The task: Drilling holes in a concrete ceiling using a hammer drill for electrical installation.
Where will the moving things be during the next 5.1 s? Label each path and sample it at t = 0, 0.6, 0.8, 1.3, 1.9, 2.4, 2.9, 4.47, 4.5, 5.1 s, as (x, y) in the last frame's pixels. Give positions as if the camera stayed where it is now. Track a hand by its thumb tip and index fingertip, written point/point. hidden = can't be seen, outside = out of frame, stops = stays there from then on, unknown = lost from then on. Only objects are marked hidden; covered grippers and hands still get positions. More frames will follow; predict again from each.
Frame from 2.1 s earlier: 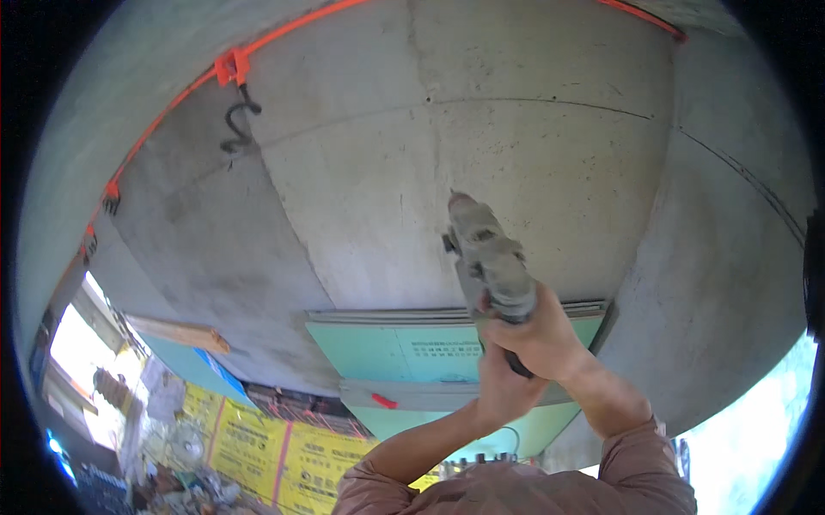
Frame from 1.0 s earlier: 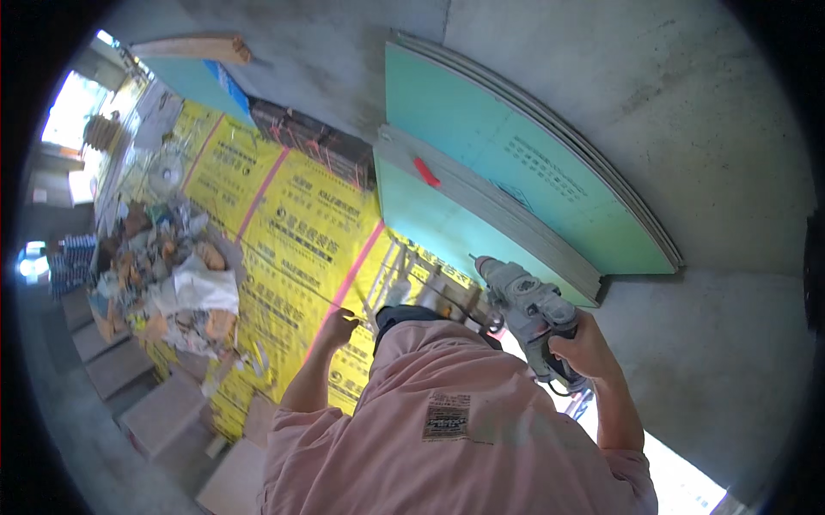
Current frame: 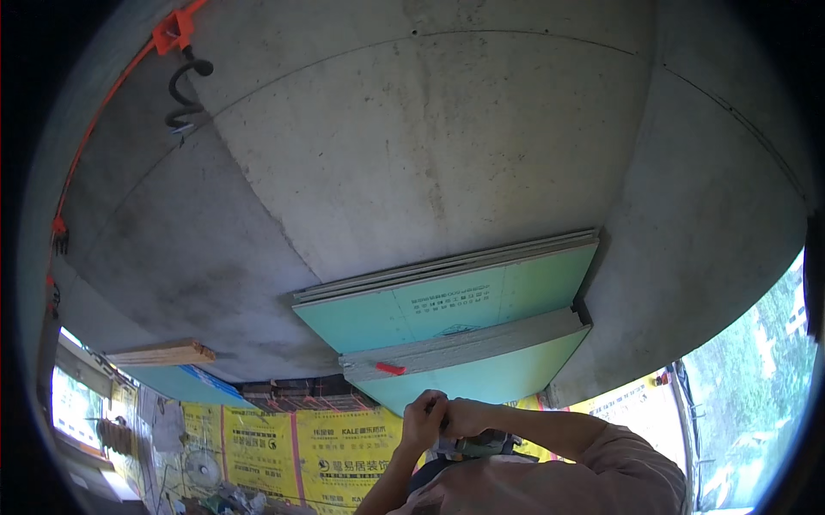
gray and green hammer drill: (470, 442) (386, 451) (373, 452) (365, 452) stops
left hand: (444, 401)/(444, 399) (375, 411)/(381, 409) (358, 411)/(365, 410) (344, 411)/(352, 410) (350, 407)/(359, 407) stops
right hand: (445, 434)/(448, 431) (380, 439)/(386, 435) (361, 441)/(365, 435) (348, 444)/(353, 434) (358, 443)/(366, 430) (354, 431)/(361, 419) (352, 431)/(360, 424) (356, 431)/(358, 414) stops

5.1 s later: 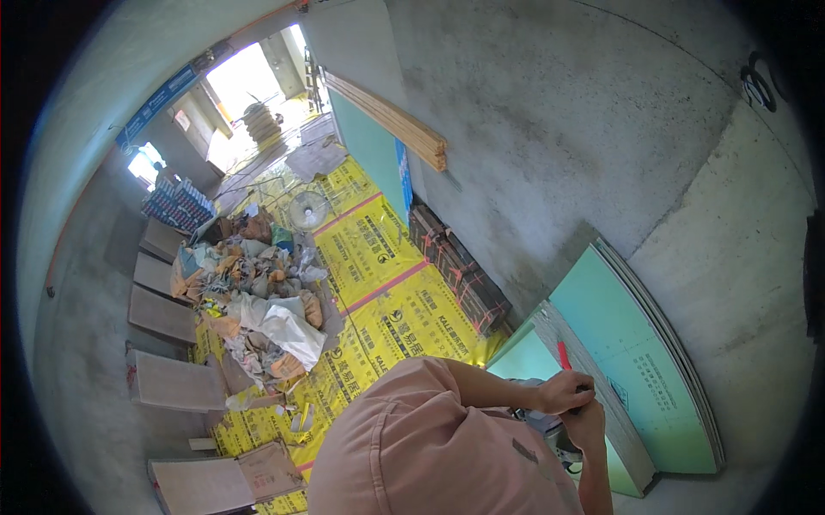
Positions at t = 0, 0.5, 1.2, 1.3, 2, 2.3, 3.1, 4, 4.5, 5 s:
gray and green hammer drill: (544, 424) (544, 422) (547, 424) (546, 424) (548, 426) (549, 405) (751, 375) hidden hidden hidden
left hand: (590, 396)/(587, 393) (592, 394)/(588, 392) (590, 395)/(585, 392) (588, 395)/(585, 391) (589, 398)/(587, 393) (559, 353)/(557, 348) (733, 320)/(738, 318) unknown
right hand: (559, 407)/(571, 400) (561, 406)/(571, 396) (557, 407)/(564, 399) (556, 407)/(564, 399) (558, 413)/(563, 410) (562, 415)/(565, 413) (754, 445)/(758, 439) unknown

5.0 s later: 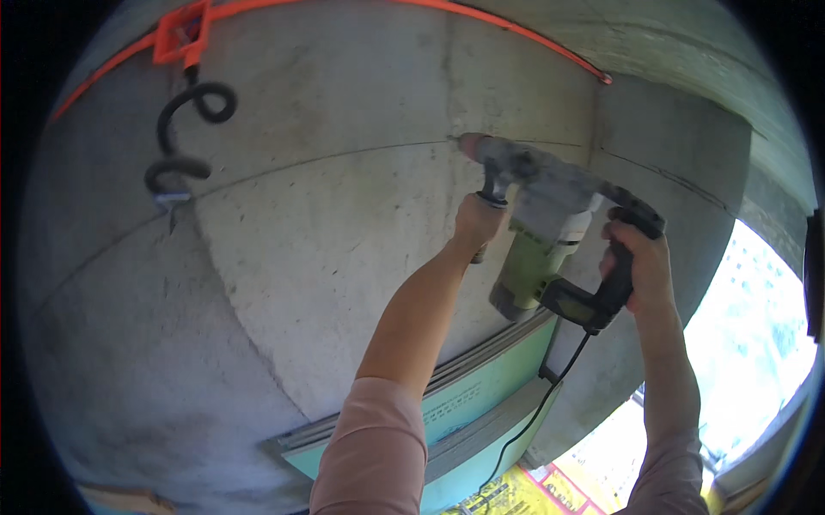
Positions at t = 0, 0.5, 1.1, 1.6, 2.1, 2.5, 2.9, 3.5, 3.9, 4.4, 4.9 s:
gray and green hammer drill: (554, 206) (527, 213) (525, 206) (521, 205) (531, 205) (529, 206) (531, 204) (533, 209) (547, 221) (537, 264) (440, 281)
left hand: (500, 206)/(494, 210) (486, 199)/(488, 200) (485, 191)/(487, 183) (483, 192)/(485, 175) (503, 195)/(499, 171) (494, 185)/(498, 169) (487, 182)/(498, 174) (491, 196)/(488, 195) (495, 212)/(488, 215) (467, 230)/(476, 223) (364, 239)/(383, 228)
right hand: (617, 224)/(615, 219) (592, 231)/(592, 233) (590, 227)/(591, 240) (590, 228)/(591, 241) (590, 231)/(590, 235) (588, 226)/(589, 229) (588, 227)/(590, 225) (590, 224)/(590, 231) (618, 242)/(616, 243) (623, 321)/(622, 308) (528, 367)/(529, 348)

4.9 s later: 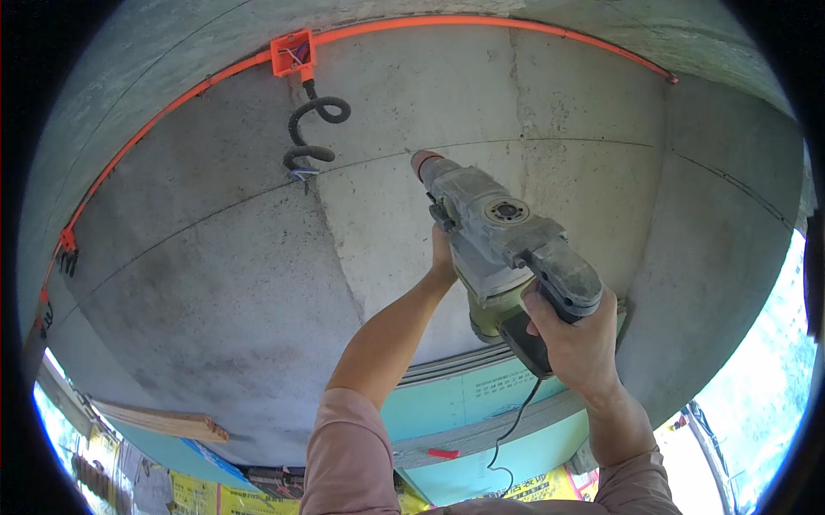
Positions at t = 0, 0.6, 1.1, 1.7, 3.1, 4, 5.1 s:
gray and green hammer drill: (498, 245) (484, 237) (489, 233) (492, 226) (478, 230) (490, 226) (483, 210)
left hand: (452, 211)/(467, 205) (448, 215)/(462, 211) (459, 215)/(470, 211) (474, 217)/(473, 216) (454, 216)/(469, 188) (475, 201)/(481, 180) (470, 186)/(482, 178)
right hand: (531, 299)/(537, 289) (505, 294)/(510, 295) (509, 284)/(514, 287) (496, 282)/(495, 272) (489, 289)/(526, 258) (482, 285)/(527, 247) (482, 273)/(496, 242)

